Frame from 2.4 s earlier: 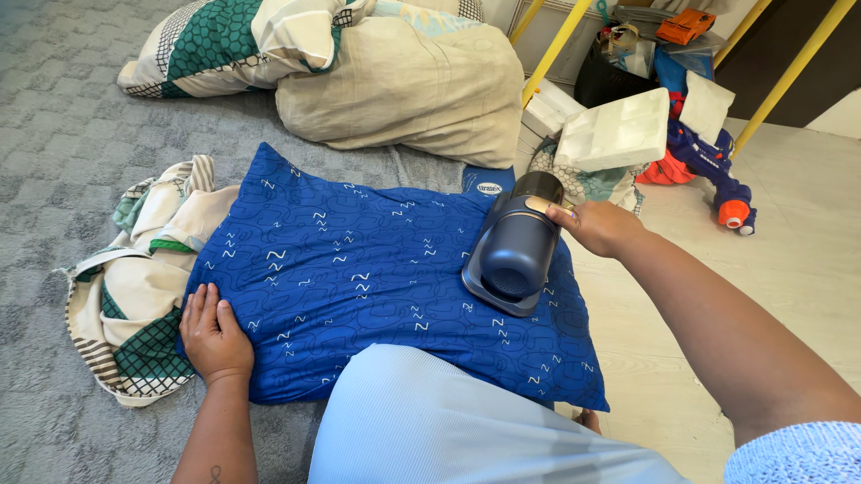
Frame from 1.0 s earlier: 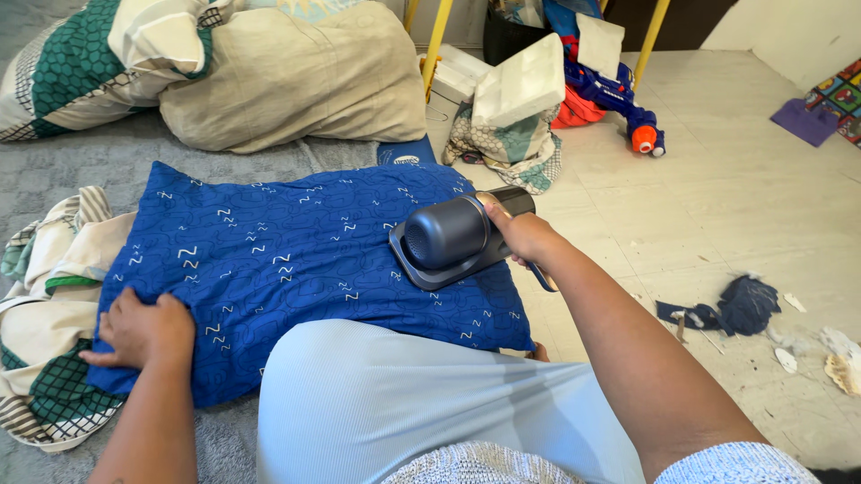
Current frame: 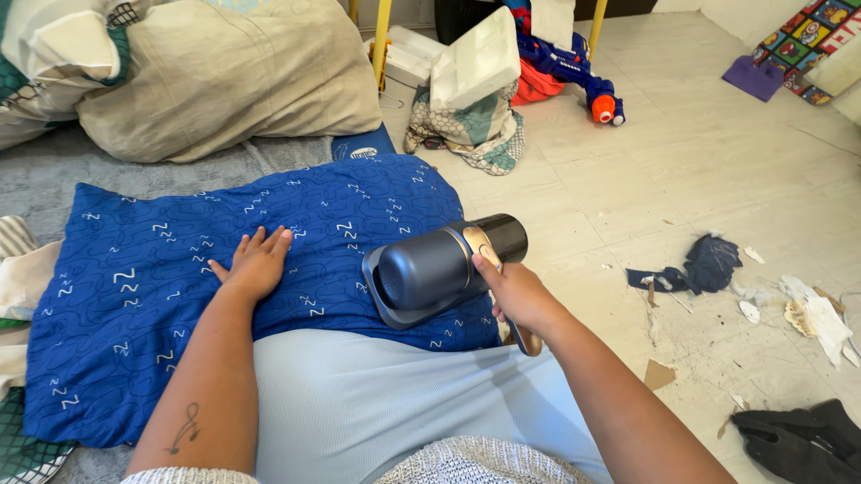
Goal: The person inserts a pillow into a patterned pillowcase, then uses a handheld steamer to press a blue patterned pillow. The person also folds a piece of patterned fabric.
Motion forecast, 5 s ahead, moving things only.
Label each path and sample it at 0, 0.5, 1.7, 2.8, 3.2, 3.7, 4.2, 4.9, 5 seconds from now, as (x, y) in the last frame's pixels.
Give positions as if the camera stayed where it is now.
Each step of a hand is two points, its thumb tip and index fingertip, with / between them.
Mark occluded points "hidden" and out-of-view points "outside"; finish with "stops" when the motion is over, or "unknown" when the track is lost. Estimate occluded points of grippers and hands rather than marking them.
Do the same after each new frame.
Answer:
dark blue handheld vacuum with gold handle: (448, 266) (456, 283) (470, 290) (565, 245) (537, 246) (524, 255) (529, 275) (524, 300) (524, 300)
left hand: (287, 236)/(280, 227) (285, 235)/(279, 226) (292, 241)/(277, 230) (422, 234)/(412, 207) (422, 232)/(409, 203) (424, 231)/(409, 200) (435, 238)/(421, 207) (39, 305)/outside outside
right hand: (477, 256)/(491, 299) (485, 281)/(495, 321) (487, 321)/(500, 332) (552, 281)/(563, 290) (523, 272)/(536, 286) (511, 275)/(522, 289) (519, 292)/(531, 303) (445, 299)/(462, 274) (405, 305)/(419, 277)

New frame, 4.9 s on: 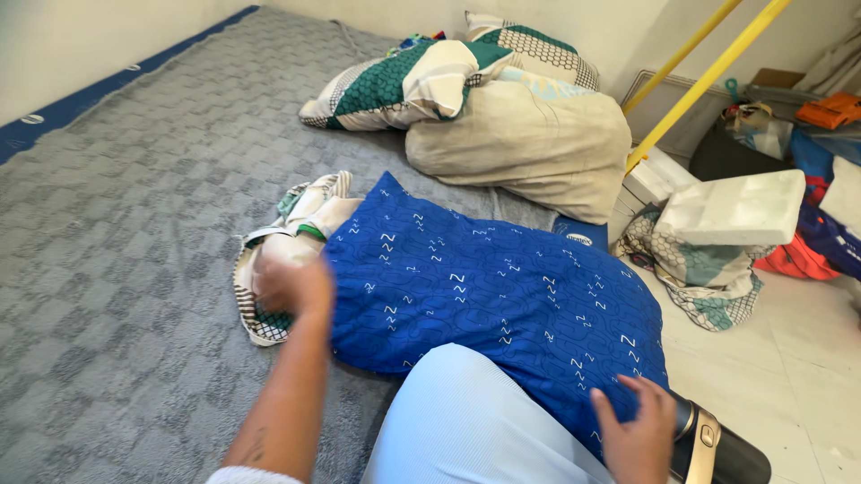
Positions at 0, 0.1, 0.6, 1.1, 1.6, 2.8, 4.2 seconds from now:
cream and teal patterned pillowcase: (266, 296) (266, 296) (236, 197) (279, 292) (344, 395) (556, 175) (573, 331)
left hand: (318, 251)/(268, 255) (240, 279)/(185, 301) (119, 97)/(133, 93) (535, 329)/(535, 296) (537, 438)/(551, 399) (501, 114)/(507, 85) (529, 306)/(541, 295)
right hand: (596, 396)/(624, 381) (558, 380)/(581, 361) (516, 363)/(529, 342) (532, 366)/(577, 306) (502, 384)/(501, 334) (770, 134)/(762, 110) (620, 404)/(630, 376)

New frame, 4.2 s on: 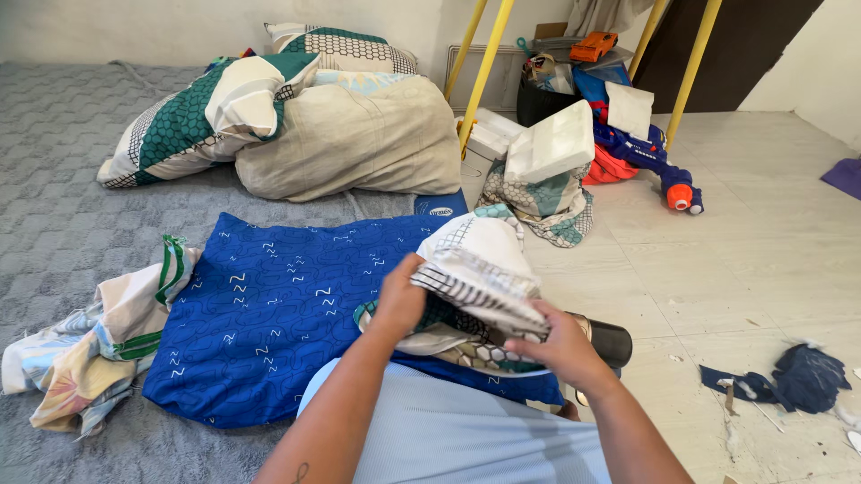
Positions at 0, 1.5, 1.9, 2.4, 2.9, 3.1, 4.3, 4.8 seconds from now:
cream and teal patterned pillowcase: (471, 293) (434, 309) (450, 291) (454, 303) (457, 312) (465, 309) (474, 309) (461, 293)
left hand: (426, 281)/(434, 268) (412, 281)/(435, 283) (358, 253)/(366, 258) (461, 277)/(445, 260) (463, 294)/(460, 277) (435, 283)/(432, 278) (455, 270)/(452, 268) (331, 202)/(346, 202)
right hand: (517, 338)/(520, 313) (468, 310)/(476, 270) (523, 258)/(512, 254) (509, 272)/(493, 275) (513, 290)/(502, 298) (542, 284)/(537, 295) (489, 307)/(502, 283) (574, 285)/(576, 273)

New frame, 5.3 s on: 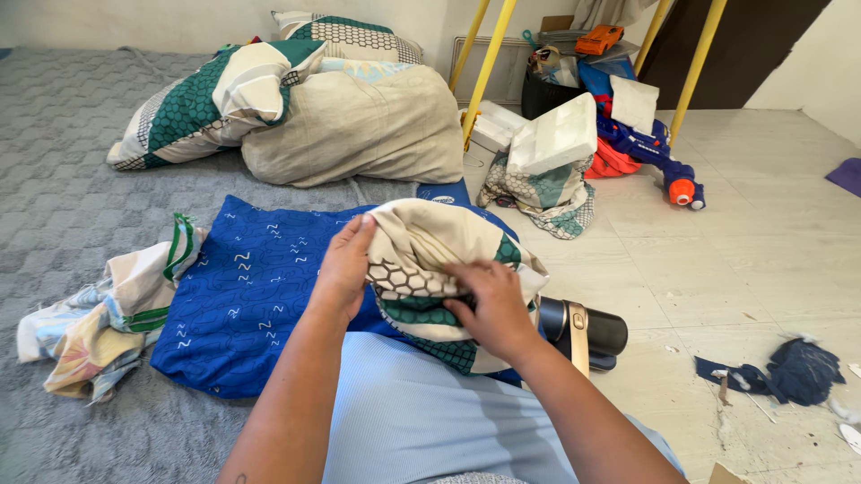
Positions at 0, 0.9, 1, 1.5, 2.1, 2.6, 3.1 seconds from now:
cream and teal patterned pillowcase: (441, 276) (430, 294) (441, 291) (468, 310) (473, 307) (472, 309) (469, 313)
left hand: (368, 221)/(386, 223) (395, 232)/(400, 233) (404, 222)/(410, 226) (468, 276)/(450, 264) (477, 330)/(477, 324) (490, 304)/(484, 272) (463, 262)/(467, 255)
right hand: (451, 304)/(452, 275) (472, 317)/(488, 279) (482, 298)/(521, 241) (519, 281)/(504, 275) (532, 263)/(518, 266) (538, 261)/(524, 268) (510, 271)/(509, 274)

